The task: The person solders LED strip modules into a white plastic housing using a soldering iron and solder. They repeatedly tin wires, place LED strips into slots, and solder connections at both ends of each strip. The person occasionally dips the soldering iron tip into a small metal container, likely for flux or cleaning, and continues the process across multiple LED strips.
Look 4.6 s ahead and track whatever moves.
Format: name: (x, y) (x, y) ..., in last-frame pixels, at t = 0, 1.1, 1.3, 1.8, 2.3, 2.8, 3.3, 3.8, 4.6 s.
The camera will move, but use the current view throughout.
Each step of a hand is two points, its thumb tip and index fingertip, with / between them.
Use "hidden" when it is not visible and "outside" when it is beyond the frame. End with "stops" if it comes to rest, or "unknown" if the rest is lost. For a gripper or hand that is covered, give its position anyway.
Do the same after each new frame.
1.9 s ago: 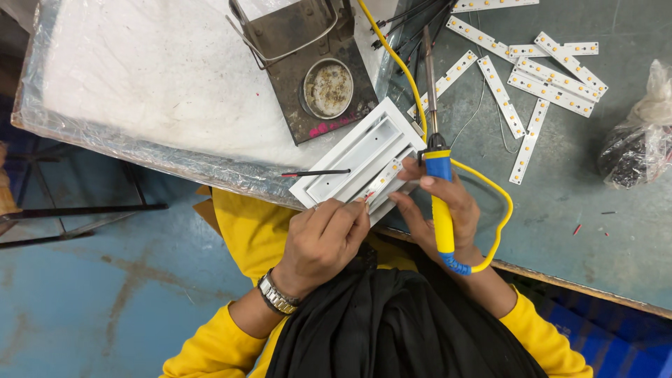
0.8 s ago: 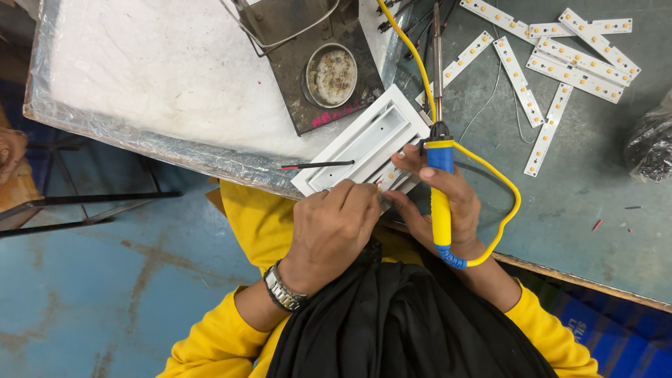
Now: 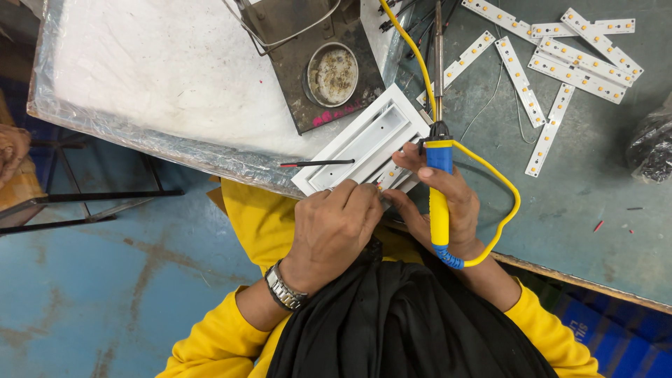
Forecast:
yellow and blue soldering iron: (439, 153) (455, 158) (507, 174) (614, 204) (557, 193) (553, 189) (568, 192) (627, 191) (667, 195)
white LED strip: (388, 176) (399, 176) (404, 173) (409, 170) (407, 173) (408, 173) (406, 176) (412, 175) (423, 170)
white plastic housing: (363, 153) (372, 155) (378, 157) (383, 158) (382, 161) (381, 161) (380, 164) (386, 164) (397, 160)
left hand: (377, 199)/(369, 202) (387, 199)/(377, 199) (389, 196)/(379, 201) (393, 191)/(387, 192) (392, 194)/(385, 195) (390, 193)/(383, 198) (391, 195)/(383, 201) (398, 196)/(391, 199) (411, 192)/(404, 191)
right hand: (387, 191)/(422, 171) (399, 193)/(438, 177) (464, 208)/(496, 195) (660, 223)/(650, 211) (587, 205)/(583, 198) (578, 199)/(577, 192) (605, 200)/(598, 197) outside/(651, 194) outside

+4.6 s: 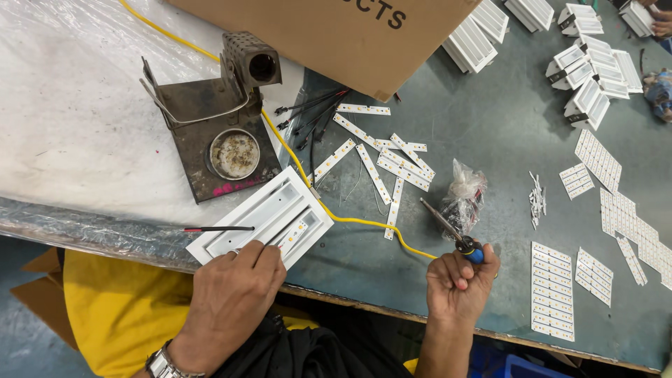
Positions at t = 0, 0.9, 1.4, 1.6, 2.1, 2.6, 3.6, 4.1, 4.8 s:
yellow and blue soldering iron: (470, 249) (411, 249) (407, 246) (408, 246) (425, 252) (407, 288) (376, 303) (383, 305) (387, 311)
white LED strip: (290, 238) (287, 244) (287, 244) (288, 243) (287, 246) (292, 251) (297, 250) (300, 251) (302, 251)
white plastic housing: (261, 229) (258, 233) (258, 233) (258, 232) (258, 236) (265, 238) (269, 240) (273, 240) (276, 241)
left hand: (278, 263)/(270, 263) (273, 268)/(263, 277) (273, 267)/(263, 276) (273, 267)/(262, 276) (273, 272)/(262, 281) (280, 276)/(268, 284) (271, 279)/(270, 282) (275, 280)/(274, 279) (282, 277)/(278, 280)
right hand: (492, 247)/(477, 254) (433, 254)/(431, 252) (428, 249)/(426, 249) (428, 248)/(427, 249) (451, 258)/(446, 255) (437, 293)/(433, 289) (396, 312)/(397, 303) (405, 317)/(404, 307) (407, 320)/(406, 313)

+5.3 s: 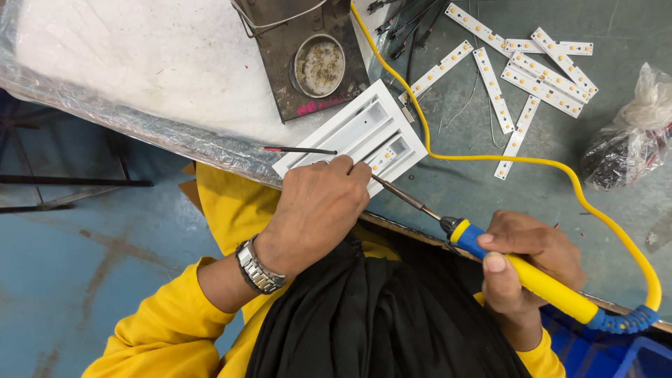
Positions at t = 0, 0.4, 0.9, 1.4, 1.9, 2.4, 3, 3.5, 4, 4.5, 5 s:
yellow and blue soldering iron: (467, 236) (459, 236) (498, 237) (494, 231) (482, 234) (458, 225) (451, 222) (439, 221) (444, 222) (499, 208) (456, 192)
white LED strip: (378, 162) (374, 165) (374, 170) (368, 161) (363, 166) (356, 172) (353, 173) (347, 173) (348, 173) (349, 176) (359, 187)
left hand: (354, 186)/(349, 186) (352, 186)/(347, 190) (358, 189)/(345, 193) (355, 183)/(344, 190) (354, 181)/(344, 182) (348, 175)/(336, 180) (347, 182)/(335, 181) (343, 183)/(332, 180) (341, 178)/(329, 180) (343, 178)/(332, 179) (345, 191)/(348, 177)
right hand: (496, 251)/(495, 238) (480, 247)/(483, 240) (531, 260)/(528, 249) (530, 249)/(527, 241) (514, 251)/(512, 240) (484, 237)/(483, 225) (475, 231)/(474, 223) (456, 231)/(460, 230) (462, 230)/(463, 226) (518, 240)/(523, 211) (399, 244)/(437, 208)

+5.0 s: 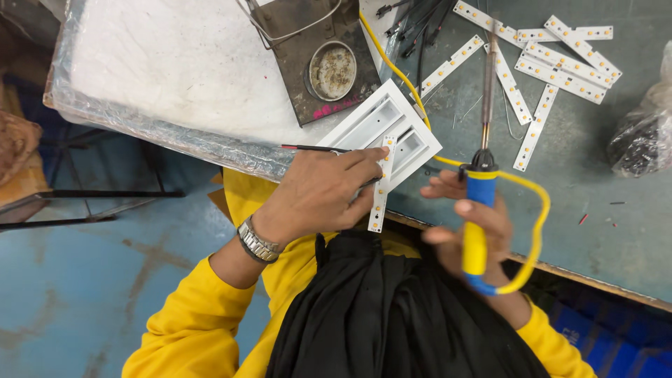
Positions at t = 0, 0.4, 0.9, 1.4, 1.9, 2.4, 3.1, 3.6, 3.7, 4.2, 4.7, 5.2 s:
yellow and blue soldering iron: (481, 184) (448, 181) (491, 166) (464, 171) (511, 118) (486, 112) (486, 125) (579, 197) (600, 215) (515, 222) (506, 220) (498, 220)
white LED strip: (382, 184) (395, 171) (382, 171) (393, 151) (394, 152) (390, 150) (395, 151) (401, 155) (402, 156) (413, 157) stops
black wire with red tip: (373, 181) (384, 170) (385, 160) (385, 150) hidden hidden (363, 156) (368, 160) (371, 161) (383, 158) stops
left hand: (370, 189)/(372, 175) (382, 179)/(376, 173) (374, 177)/(361, 182) (384, 160)/(372, 167) (379, 166)/(385, 150) (377, 153)/(373, 151) (380, 153)/(374, 153) (384, 160)/(377, 157) (385, 160)/(379, 159) (397, 160)/(391, 158) stops
right hand: (424, 238)/(461, 200) (388, 203)/(424, 198) (422, 182)/(469, 177) (400, 188)/(442, 185) (441, 165)/(502, 135) (425, 155)/(467, 126) (436, 157)/(467, 139) (586, 241)/(615, 211) (633, 264)/(638, 229) (539, 241)/(540, 219) (530, 236)/(525, 216) (517, 238)/(514, 219)

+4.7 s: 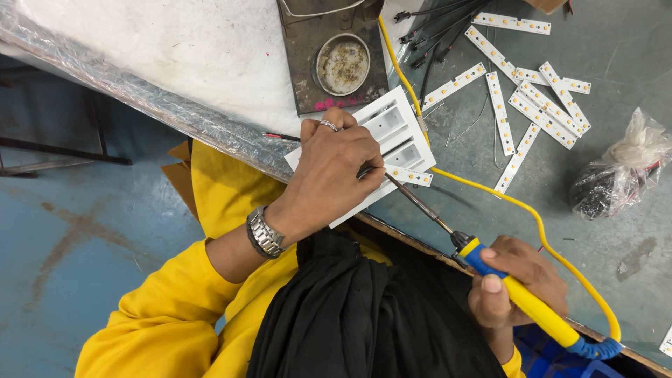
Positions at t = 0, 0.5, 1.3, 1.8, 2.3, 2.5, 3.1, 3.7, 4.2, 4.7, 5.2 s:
yellow and blue soldering iron: (476, 253) (469, 253) (472, 254) (451, 264) (463, 264) (458, 261) (450, 259) (446, 257) (457, 261) (452, 259) (446, 257)
right hand: (496, 273)/(493, 251) (486, 275)/(484, 254) (490, 276)/(488, 253) (458, 281)/(461, 265) (473, 281)/(473, 265) (472, 278)/(471, 262) (459, 275)/(460, 259) (458, 272)/(458, 260) (469, 277)/(470, 261) (464, 276)/(464, 261) (455, 273)/(457, 260)

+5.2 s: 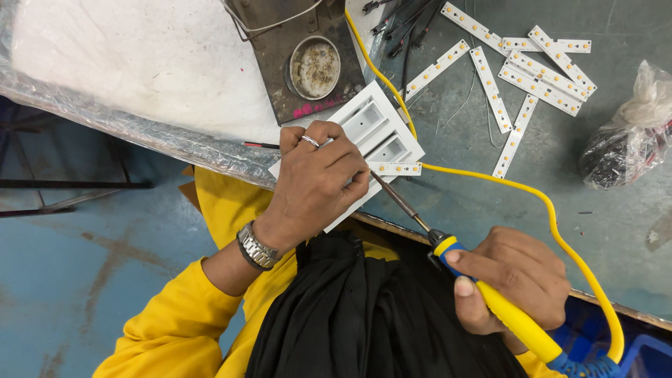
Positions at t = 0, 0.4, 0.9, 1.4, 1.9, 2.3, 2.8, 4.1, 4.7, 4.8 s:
yellow and blue soldering iron: (450, 251) (449, 256) (453, 256) (452, 245) (463, 248) (459, 249) (506, 228) (485, 118) (491, 137) (485, 135)
white plastic housing: (348, 154) (346, 157) (346, 157) (343, 157) (342, 156) (341, 156) (341, 159) (319, 142) (339, 142) (339, 142)
black wire with red tip: (265, 145) (265, 145) (265, 145) (265, 145) (265, 145) (265, 145) (265, 145) (264, 130) (316, 119) (323, 116)
left hand: (362, 169)/(357, 171) (362, 170)/(358, 172) (362, 171)/(358, 173) (358, 172)/(355, 172) (359, 177)/(355, 172) (356, 175)/(354, 174) (356, 175)/(353, 176) (268, 148)/(266, 137) (324, 128)/(332, 128) (329, 129)/(334, 132)
right hand: (461, 267)/(462, 253) (458, 272)/(459, 258) (463, 272)/(463, 257) (467, 258)/(463, 245) (481, 262)/(474, 246) (477, 263)/(473, 247) (532, 263)/(529, 229) (478, 164)/(507, 126) (474, 172)/(507, 145) (468, 176)/(497, 148)

